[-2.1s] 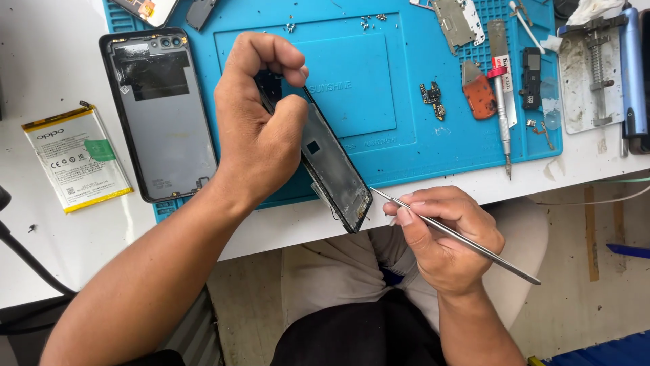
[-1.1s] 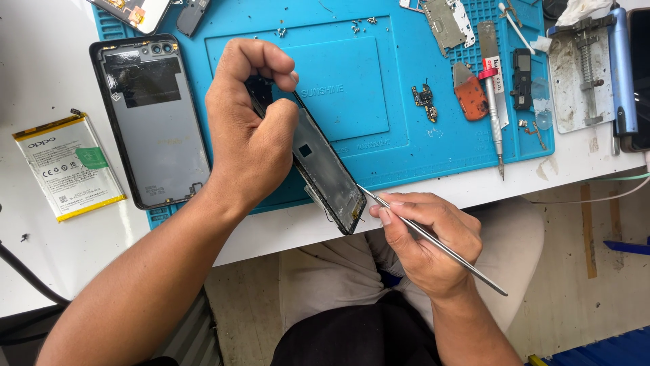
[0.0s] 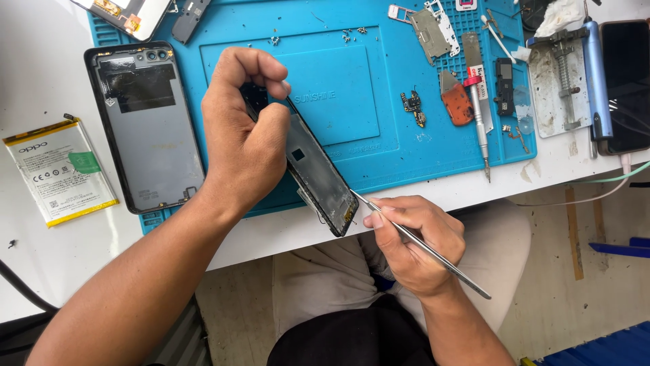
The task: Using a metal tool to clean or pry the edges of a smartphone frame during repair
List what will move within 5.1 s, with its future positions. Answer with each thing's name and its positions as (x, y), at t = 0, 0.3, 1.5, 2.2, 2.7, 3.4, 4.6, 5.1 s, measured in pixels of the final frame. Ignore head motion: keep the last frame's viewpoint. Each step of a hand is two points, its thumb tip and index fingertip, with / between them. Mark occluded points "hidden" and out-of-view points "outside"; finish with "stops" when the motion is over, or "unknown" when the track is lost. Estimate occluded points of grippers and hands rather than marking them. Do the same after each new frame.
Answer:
metal tweezers: (420, 244) (422, 246) (401, 228) (410, 232) (395, 234) (407, 230) (405, 218) (392, 217)
right hand: (381, 216)/(387, 216) (382, 216)/(388, 219) (358, 192)/(367, 197) (367, 200)/(375, 202) (355, 198)/(364, 203) (363, 198)/(372, 200) (356, 188)/(365, 186) (349, 186)/(359, 184)

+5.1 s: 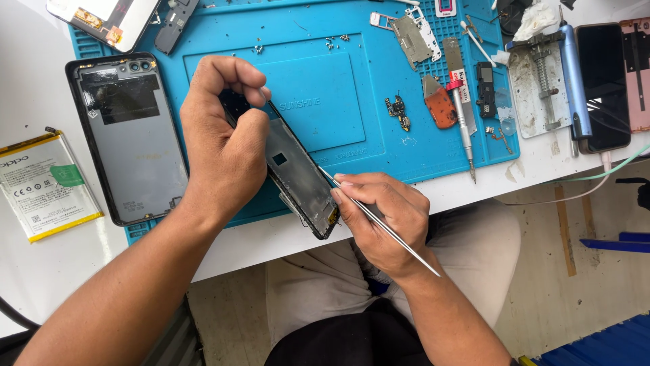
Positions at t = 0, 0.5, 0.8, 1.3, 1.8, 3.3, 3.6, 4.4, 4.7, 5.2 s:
metal tweezers: (379, 222) (396, 217) (394, 222) (376, 221) (386, 228) (382, 210) (379, 210) (387, 205) (381, 204) (365, 205)
right hand: (336, 191)/(345, 190) (346, 191)/(355, 189) (344, 192)/(353, 193) (334, 190)/(343, 190) (338, 195)/(346, 196) (333, 183)/(342, 185) (332, 183)/(341, 183) (337, 179)/(346, 180) (332, 178)/(342, 180) (321, 176)/(330, 174)

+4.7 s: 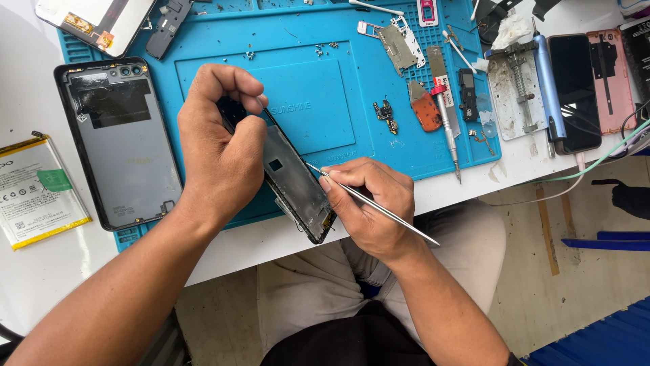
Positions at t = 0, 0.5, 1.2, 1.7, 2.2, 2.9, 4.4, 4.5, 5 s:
metal tweezers: (372, 203) (357, 204) (370, 203) (368, 202) (361, 194) (374, 195) (437, 218) (440, 225) (445, 227)
right hand: (324, 179)/(334, 180) (313, 176)/(322, 174) (322, 178)/(330, 176) (320, 178)/(329, 177) (315, 170)/(322, 166) (323, 175)/(330, 171) (410, 190)/(370, 164) (416, 194)/(372, 166) (412, 187)/(379, 180)

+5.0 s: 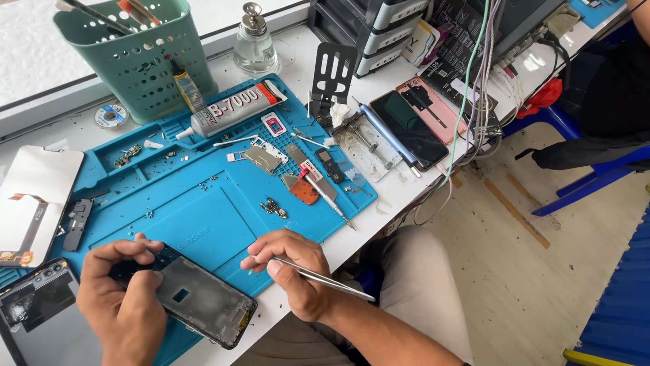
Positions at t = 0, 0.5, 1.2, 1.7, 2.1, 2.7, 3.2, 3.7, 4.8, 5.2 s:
black smartphone mid-frame: (186, 293) (187, 293) (186, 294) (179, 318) (187, 324) (191, 286) (190, 284) (187, 290) (200, 300) (196, 304)
metal tweezers: (320, 279) (320, 281) (342, 328) (292, 269) (257, 260) (209, 285) (212, 286) (228, 291) (319, 280) (307, 279)
left hand: (150, 273)/(141, 248) (152, 274)/(142, 248) (150, 273)/(133, 256) (150, 291)/(135, 275) (160, 292)/(154, 279) (143, 277)/(152, 272) (141, 275)/(151, 270) (130, 278)/(137, 268) (165, 280)/(150, 264) (163, 280)/(151, 271)
right hand: (275, 263)/(258, 266) (281, 267)/(255, 264) (294, 354)/outside (247, 295)/(242, 272) (232, 296)/(235, 290) (237, 290)/(252, 287) (239, 293)/(257, 288) (268, 291)/(272, 299) (297, 279)/(279, 286) (282, 284)/(274, 279)

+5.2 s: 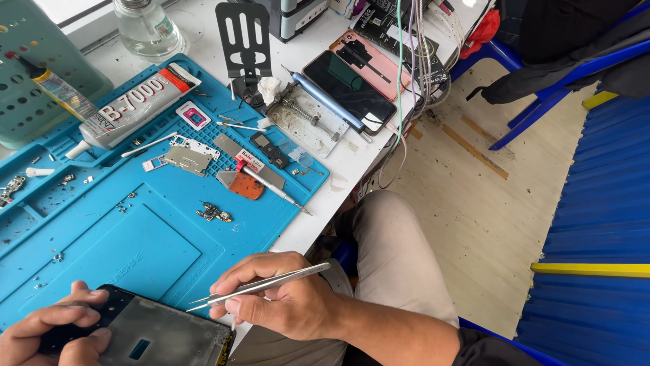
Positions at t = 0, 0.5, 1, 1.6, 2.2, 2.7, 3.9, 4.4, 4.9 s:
metal tweezers: (258, 287) (269, 274) (245, 297) (239, 298) (226, 313) (233, 314) (240, 299) (239, 304) (231, 320)
left hand: (100, 323)/(79, 319) (103, 318)/(92, 299) (92, 327)/(88, 300) (94, 322)/(91, 297) (106, 316)/(92, 297) (108, 316)/(92, 299) (96, 324)/(87, 300) stops
right hand: (229, 301)/(219, 297) (227, 295)/(230, 286) (200, 309)/(208, 299) (197, 309)/(204, 301) (193, 315)/(193, 307) (198, 315)/(201, 311) (196, 306)/(205, 299) (195, 309)/(202, 304) (191, 318)/(191, 318)

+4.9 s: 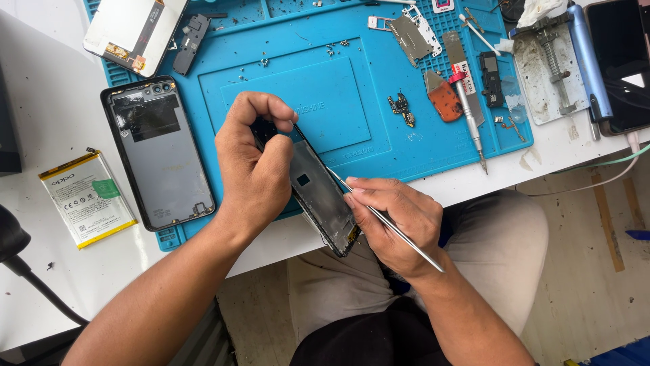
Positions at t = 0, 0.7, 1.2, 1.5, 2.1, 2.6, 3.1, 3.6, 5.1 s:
metal tweezers: (385, 221) (381, 215) (381, 213) (372, 210) (386, 210) (387, 211) (381, 214) (374, 216) (388, 194)
right hand: (350, 194)/(351, 194) (347, 192)/(350, 192) (346, 188)/(349, 188) (338, 186)/(340, 185) (350, 187)/(355, 187) (349, 187)/(355, 188) (345, 187)/(351, 189) (339, 185)/(345, 191) (344, 171)/(356, 177)

